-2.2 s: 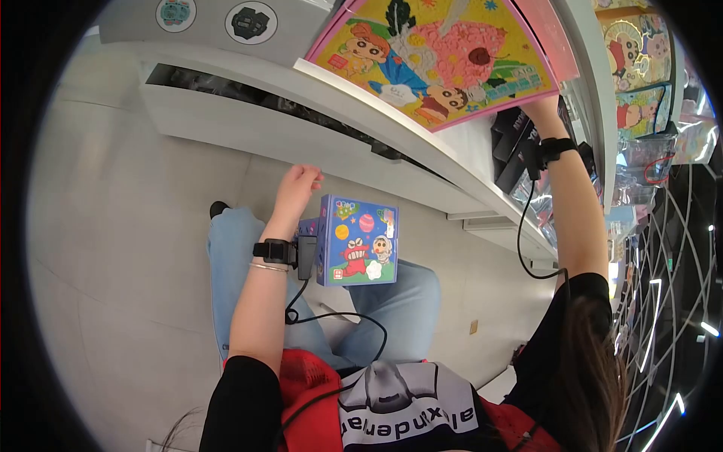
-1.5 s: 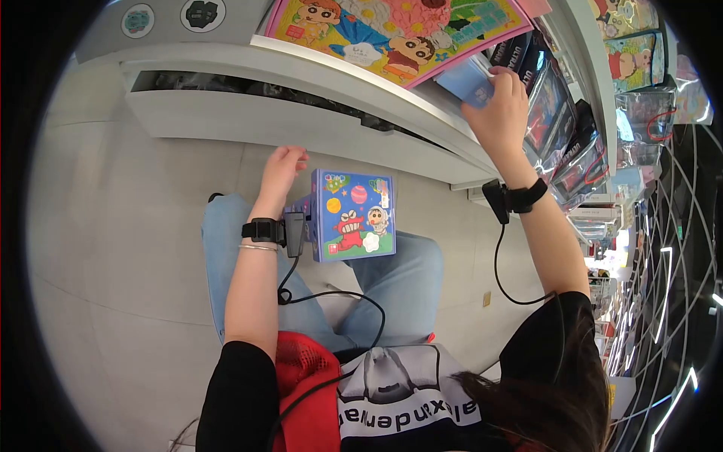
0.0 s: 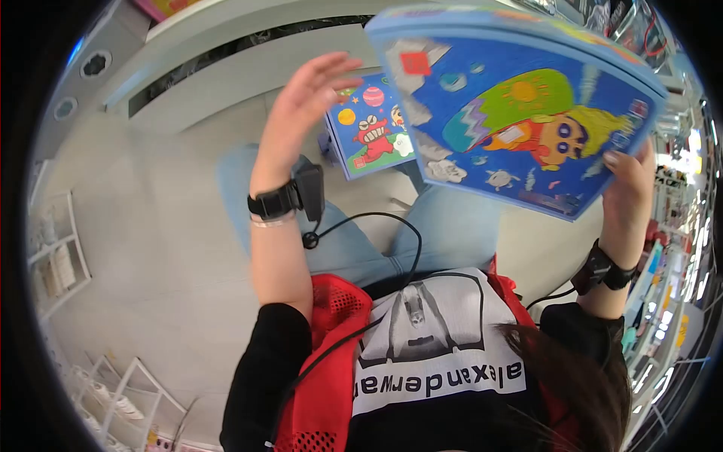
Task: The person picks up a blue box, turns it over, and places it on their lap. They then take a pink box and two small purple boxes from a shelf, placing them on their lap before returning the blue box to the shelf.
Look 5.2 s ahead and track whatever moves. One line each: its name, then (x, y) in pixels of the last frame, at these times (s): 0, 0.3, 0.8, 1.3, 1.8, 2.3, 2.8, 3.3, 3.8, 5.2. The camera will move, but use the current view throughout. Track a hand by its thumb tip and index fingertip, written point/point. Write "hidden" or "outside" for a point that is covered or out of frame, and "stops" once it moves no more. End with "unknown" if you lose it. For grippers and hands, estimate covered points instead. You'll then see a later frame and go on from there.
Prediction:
blue box with snowboarding cartoon: (520, 122) (502, 157) (423, 122) (358, 114) (330, 129) (284, 154) (278, 172) (279, 197) (294, 187) (283, 179)
left hand: (336, 88)/(342, 56) (413, 164)/(388, 91) (380, 166)/(359, 126) (305, 172)/(290, 141) (279, 177)/(288, 152) (304, 184)/(344, 177) (349, 182)/(380, 190) (370, 184)/(395, 194) (371, 187)/(391, 196) (361, 186)/(378, 189)
right hand: (611, 151)/(610, 102) (570, 155)/(555, 116) (554, 134)/(554, 105) (622, 316)/(628, 325) (622, 290)/(614, 314) (613, 294)/(598, 320) (583, 292)/(565, 325) (595, 304)/(566, 353) (582, 301)/(560, 346) (485, 112)/(466, 103)

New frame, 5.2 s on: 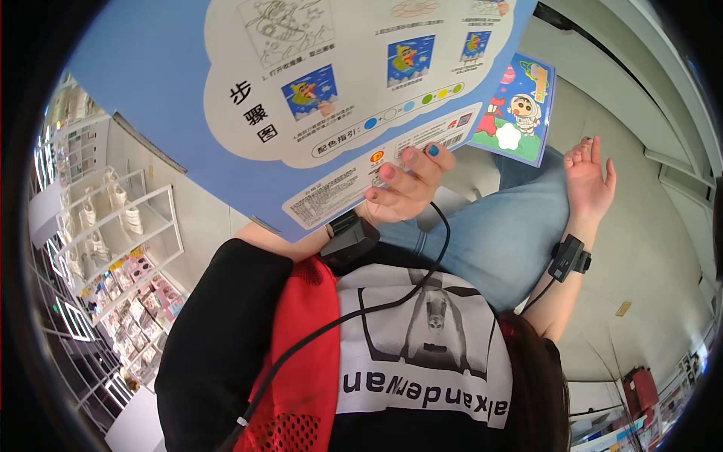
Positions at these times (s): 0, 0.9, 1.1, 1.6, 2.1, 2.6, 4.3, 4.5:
blue box with snowboarding cartoon: (322, 73) (295, 97) (291, 97) (283, 102) (280, 104) (289, 99) (300, 93) (303, 91)
left hand: (414, 131)/(427, 143) (415, 152)/(424, 167) (412, 150)/(422, 166) (411, 153)/(416, 169) (404, 150)/(410, 170) (404, 154)/(413, 166) (409, 149)/(419, 164) (407, 146)/(420, 163)
right hand: (611, 163)/(597, 138) (605, 147)/(582, 122) unknown

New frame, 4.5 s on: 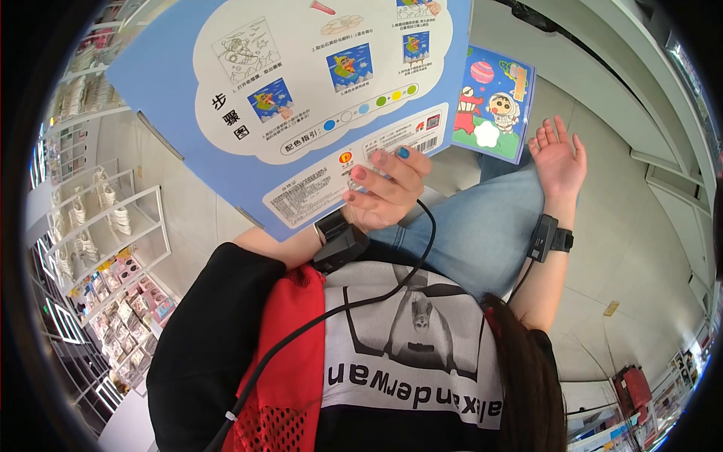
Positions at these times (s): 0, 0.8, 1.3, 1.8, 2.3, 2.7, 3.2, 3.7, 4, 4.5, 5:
blue box with snowboarding cartoon: (299, 85) (325, 78) (354, 79) (517, 135) (485, 99) (489, 89) (493, 91) (493, 91) (491, 95) (494, 97) (490, 110)
left hand: (388, 135)/(399, 147) (395, 134)/(409, 143) (397, 131)/(417, 139) (427, 136)/(459, 145) (456, 131)/(463, 123) (459, 137)/(461, 121) (412, 91)/(410, 83) (426, 87)/(431, 96) (421, 91)/(427, 103) (434, 93)/(436, 106) (427, 95)/(429, 111)

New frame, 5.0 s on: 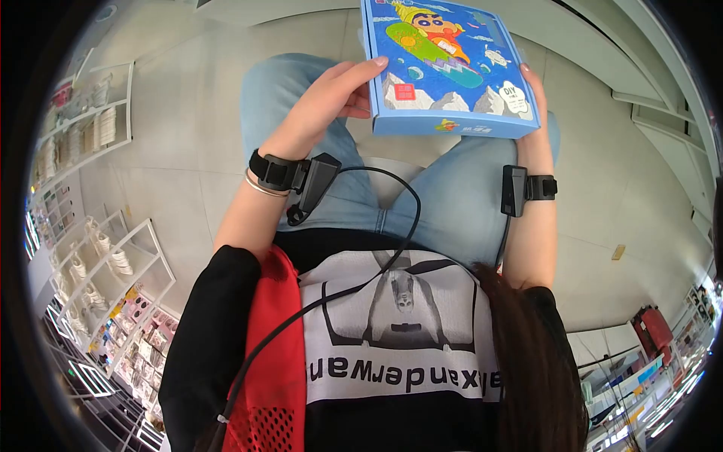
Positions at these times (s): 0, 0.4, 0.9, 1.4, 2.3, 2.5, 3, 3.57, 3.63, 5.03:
blue box with snowboarding cartoon: (450, 66) (450, 69) (452, 51) (449, 44) (458, 93) (522, 89) hidden hidden hidden hidden
left hand: (374, 64)/(383, 80) (379, 60)/(388, 80) (388, 63)/(382, 77) (370, 69)/(345, 62) (374, 64)/(357, 62) (412, 38)/(415, 24) outside outside outside unknown
right hand: (520, 65)/(496, 60) (524, 68)/(500, 62) (526, 72)/(508, 61) (549, 66)/(514, 50) (555, 81)/(533, 68) (623, 102)/(601, 79) unknown

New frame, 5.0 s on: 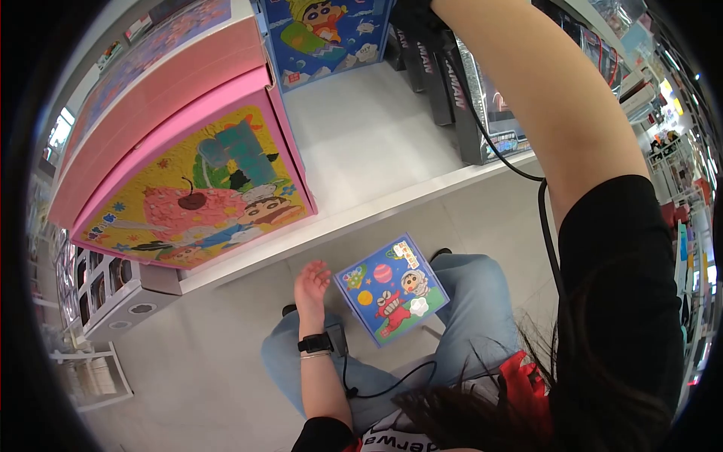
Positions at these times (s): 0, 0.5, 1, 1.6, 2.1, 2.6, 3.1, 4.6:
purple box with space cartoon: (391, 289) (391, 289) (391, 289) (393, 291) (392, 291) (391, 284) (389, 289) (392, 85)

